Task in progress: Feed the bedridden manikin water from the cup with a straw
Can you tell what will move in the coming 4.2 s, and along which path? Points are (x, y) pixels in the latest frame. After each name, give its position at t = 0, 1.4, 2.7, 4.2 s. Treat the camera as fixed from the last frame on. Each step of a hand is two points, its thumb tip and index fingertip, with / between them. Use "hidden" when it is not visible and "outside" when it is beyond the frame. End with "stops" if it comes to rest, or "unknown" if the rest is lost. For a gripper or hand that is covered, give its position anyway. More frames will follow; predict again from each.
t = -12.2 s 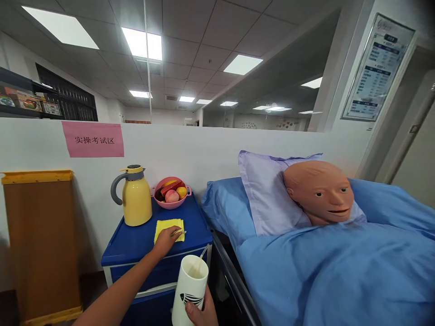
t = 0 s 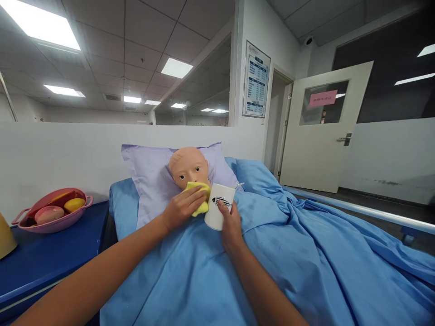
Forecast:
white cup with straw: (220, 207) (218, 208) (197, 223) (195, 224)
yellow cloth: (198, 197) (199, 196) hidden (159, 291)
right hand: (218, 201)/(220, 196) (217, 201)/(218, 196) (192, 221)/(196, 212) (191, 217)/(193, 212)

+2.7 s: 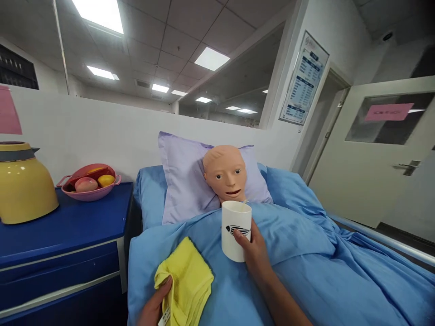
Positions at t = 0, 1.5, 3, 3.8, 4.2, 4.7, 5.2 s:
right hand: (233, 227)/(233, 217) (232, 223)/(229, 217) (235, 221)/(228, 217) (241, 218)/(234, 211) (241, 218)/(234, 211) (237, 220)/(231, 216) (235, 221)/(229, 217)

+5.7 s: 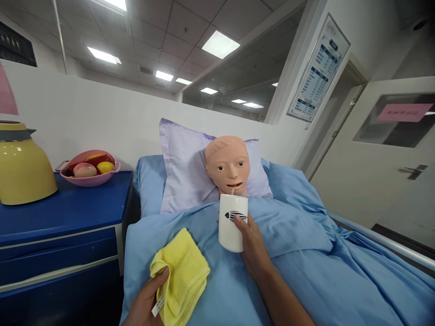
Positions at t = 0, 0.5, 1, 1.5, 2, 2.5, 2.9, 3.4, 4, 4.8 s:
white cup with straw: (233, 223) (232, 224) (240, 226) (259, 223) (256, 222) (255, 222) (255, 222) (255, 221) (256, 222) (243, 227)
yellow cloth: (181, 276) (181, 276) (176, 197) (247, 181) (246, 176) (235, 188) (241, 183) (243, 181) (236, 188) (157, 195)
left hand: (174, 271)/(177, 265) (175, 266)/(176, 258) (185, 214)/(172, 194) (258, 196)/(264, 195) (254, 198)/(262, 199) (242, 207)/(243, 205) (249, 201)/(249, 199) (251, 200)/(254, 199) (245, 206)/(248, 206) (140, 199)/(157, 193)
right hand: (234, 214)/(228, 210) (231, 217)/(229, 209) (236, 220)/(241, 210) (259, 215)/(264, 209) (257, 215)/(261, 210) (255, 215)/(257, 211) (255, 214)/(257, 210) (255, 214)/(258, 209) (256, 213)/(258, 209) (237, 222)/(246, 215)

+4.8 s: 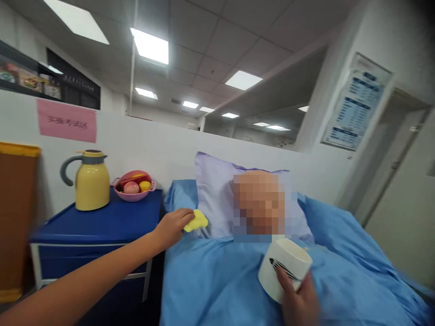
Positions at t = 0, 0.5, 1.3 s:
white cup with straw: (283, 270) (175, 239) (134, 207)
yellow cloth: (196, 221) (106, 225) (111, 218)
left hand: (182, 223)/(196, 219) (103, 219)/(104, 216) (103, 209)/(111, 200)
right hand: (278, 263)/(286, 257) (168, 237)/(181, 230) (126, 210)/(139, 200)

